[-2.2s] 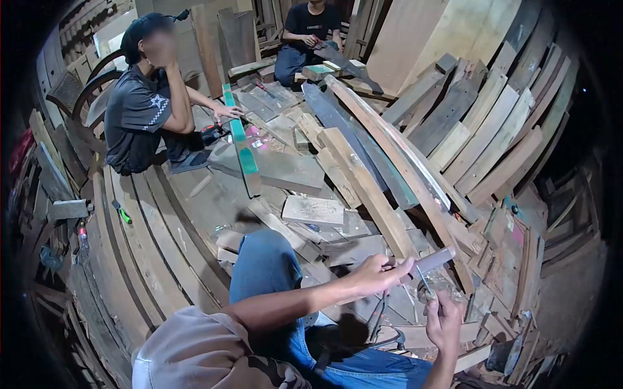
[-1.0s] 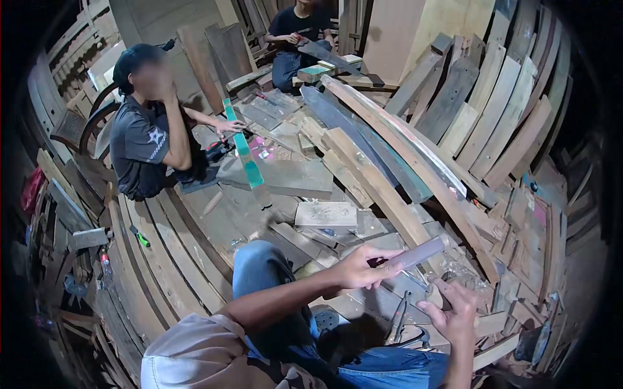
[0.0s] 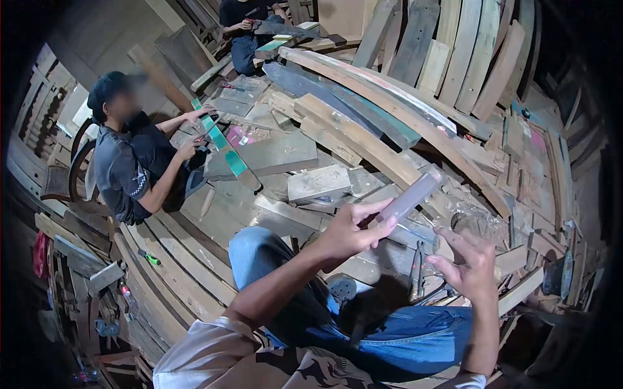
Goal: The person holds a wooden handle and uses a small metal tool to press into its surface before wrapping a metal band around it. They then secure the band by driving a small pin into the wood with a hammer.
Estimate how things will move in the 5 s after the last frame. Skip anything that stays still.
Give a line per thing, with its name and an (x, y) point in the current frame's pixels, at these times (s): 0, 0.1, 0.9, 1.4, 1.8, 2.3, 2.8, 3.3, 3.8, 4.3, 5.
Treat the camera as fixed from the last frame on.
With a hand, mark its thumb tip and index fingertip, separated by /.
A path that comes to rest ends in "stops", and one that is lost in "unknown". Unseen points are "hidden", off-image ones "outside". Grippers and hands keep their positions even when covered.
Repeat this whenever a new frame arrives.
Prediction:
right hand: (427, 258)/(440, 229) (427, 259)/(440, 230) (433, 248)/(449, 224) (439, 245)/(452, 225) (437, 243)/(452, 223) (434, 246)/(451, 221) (432, 244)/(452, 228) (430, 246)/(446, 237) stops

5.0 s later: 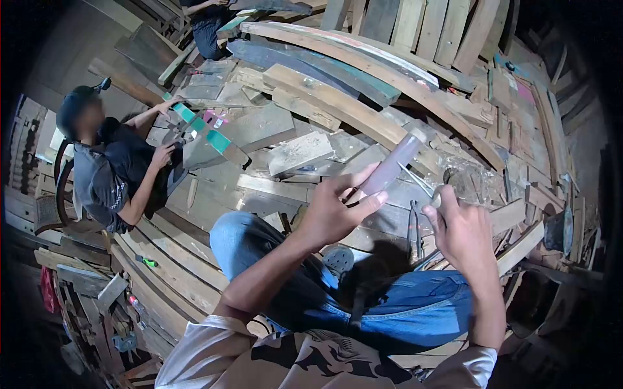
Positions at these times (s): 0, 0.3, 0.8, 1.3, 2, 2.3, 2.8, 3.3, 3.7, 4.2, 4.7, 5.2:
wooden stick wrapped in purple sandpaper: (375, 185) (375, 184) (379, 183) (380, 181) (376, 175) (379, 177) (380, 173) (375, 167) (382, 170) (390, 177) (385, 173) (383, 170)
small chisel with wooden handle: (435, 198) (422, 208) (420, 210) (425, 210) (429, 211) (428, 213) (430, 209) (484, 192) (438, 202) (429, 205) stops
left hand: (379, 198)/(372, 164) (378, 187)/(376, 166) (372, 176)/(384, 175) (372, 179)/(382, 170) (369, 177)/(374, 161) (371, 176)/(379, 166) (374, 176)/(380, 163) (369, 168)/(377, 164) (372, 168)/(384, 175) (378, 176)/(392, 174) (374, 170)/(388, 174) (374, 169)/(385, 163)
right hand: (426, 208)/(442, 200) (418, 215)/(429, 205) (415, 220)/(420, 198) (422, 219)/(424, 193) (419, 221)/(421, 186) (417, 222)/(419, 187) (417, 222)/(419, 188) (474, 189)/(477, 150) (424, 213)/(427, 173) (418, 217)/(420, 182) stops

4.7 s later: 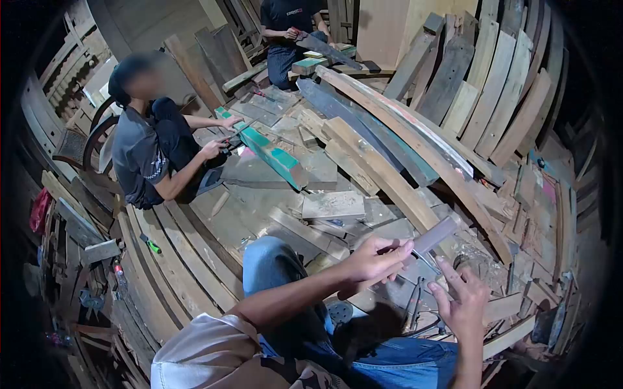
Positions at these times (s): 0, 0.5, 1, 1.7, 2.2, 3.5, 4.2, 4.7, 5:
wooden stick wrapped in purple sandpaper: (416, 248) (415, 245) (415, 247) (412, 247) (411, 247) (410, 259) (406, 258) (406, 250) (405, 251)
small chisel with wooden handle: (442, 278) (442, 279) (442, 280) (441, 282) (441, 283) (456, 271) (438, 275) (431, 282) (442, 272)
left hand: (409, 244)/(416, 249) (409, 243)/(417, 240) (410, 250)/(417, 239) (408, 252)/(415, 235) (406, 255)/(413, 237) (409, 278)/(420, 234) (403, 277)/(408, 245) (405, 270)/(405, 236) (399, 271)/(403, 237)
right hand: (430, 285)/(440, 258) (431, 285)/(441, 257) (431, 287)/(441, 261) (431, 287)/(440, 262) (430, 288)/(439, 262) (451, 276)/(455, 266) (436, 282)/(441, 272) (428, 287)/(433, 274) (431, 285)/(437, 275)

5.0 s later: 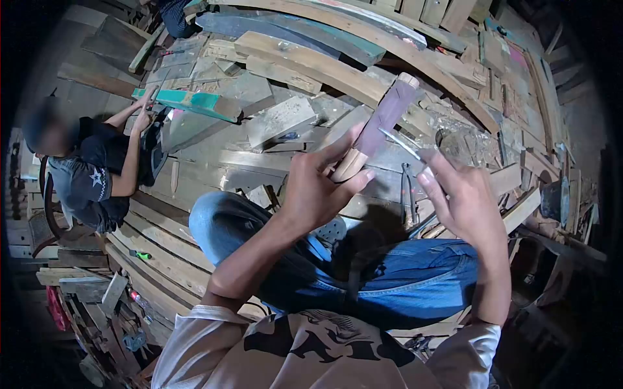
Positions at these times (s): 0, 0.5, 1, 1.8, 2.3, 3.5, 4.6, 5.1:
small chisel with wooden handle: (424, 162) (421, 163) (417, 161) (413, 173) (435, 162) (425, 159) (435, 149) (445, 138)
right hand: (415, 184)/(419, 167) (417, 176)/(421, 157) (416, 174)/(422, 156) (411, 184)/(416, 163) (436, 169)/(439, 149) (423, 172)/(427, 152) (428, 159)/(436, 141) (442, 151)/(448, 135)

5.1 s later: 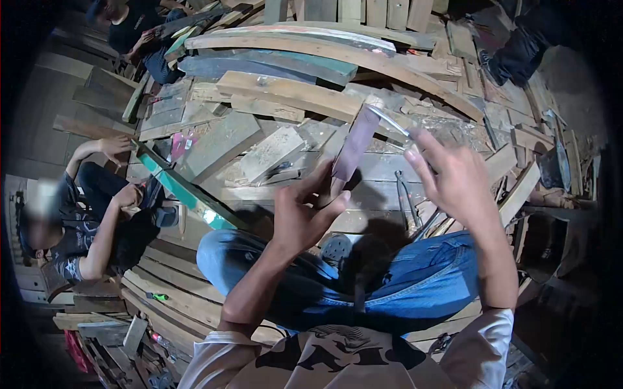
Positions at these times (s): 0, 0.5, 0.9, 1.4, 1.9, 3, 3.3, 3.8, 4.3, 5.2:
wooden stick wrapped in purple sandpaper: (341, 175) (339, 174) (337, 174) (343, 176) (350, 176) (347, 159) (342, 149) (325, 152) (340, 160) (349, 165)
small chisel with wooden handle: (413, 140) (407, 148) (395, 173) (404, 164) (402, 172) (423, 159) (454, 163) (422, 141) (408, 161) (421, 170)
left hand: (347, 194)/(326, 160) (344, 193)/(338, 164) (345, 189)/(344, 163) (356, 193)/(354, 170) (354, 190)/(355, 170) (357, 186)/(356, 188) (352, 177)/(345, 194) (339, 176)/(332, 196) (348, 190)/(340, 204) (354, 192)/(344, 200)
right hand: (411, 153)/(416, 136) (400, 162)/(405, 145) (390, 182)/(395, 166) (402, 176)/(403, 156) (401, 182)/(403, 164) (419, 165)/(432, 161) (433, 168)/(444, 188) (426, 160)/(434, 162) (415, 179)/(427, 172) (424, 187)/(444, 178)

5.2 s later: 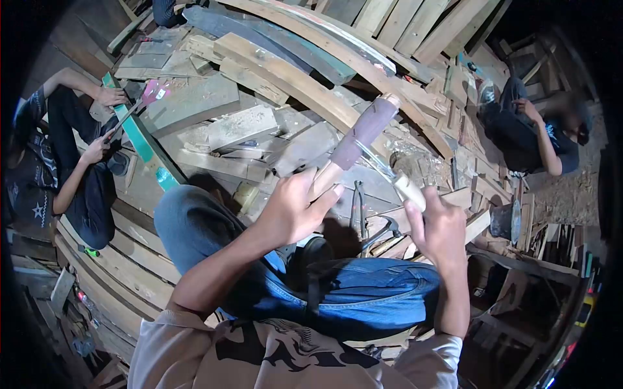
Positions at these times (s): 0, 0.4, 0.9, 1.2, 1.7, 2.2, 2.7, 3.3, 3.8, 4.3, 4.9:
wooden stick wrapped in purple sandpaper: (341, 160) (343, 162) (342, 160) (340, 156) (345, 157) (348, 157) (348, 157) (350, 158) (350, 156) (356, 165) (347, 157)
small chisel with wooden handle: (404, 186) (403, 185) (417, 175) (412, 175) (403, 176) (404, 176) (416, 171) (432, 166) (438, 169) (440, 168) (440, 164)
left hand: (340, 187)/(324, 193) (341, 189)/(333, 186) (334, 185)/(324, 169) (332, 181)/(317, 173) (332, 182)/(323, 166) (335, 179)/(326, 169) (336, 179)/(328, 171) (343, 176)/(331, 175) (343, 180)/(329, 165) (353, 196)/(335, 176) (347, 186)/(329, 168)
right hand: (404, 201)/(421, 199) (404, 201)/(422, 199) (417, 191)/(434, 193) (415, 191)/(431, 193) (410, 190)/(426, 192) (408, 192)/(424, 194) (418, 189)/(433, 193) (431, 182)/(441, 188) (433, 184)/(445, 189) (435, 183)/(446, 188) (437, 181)/(448, 190)

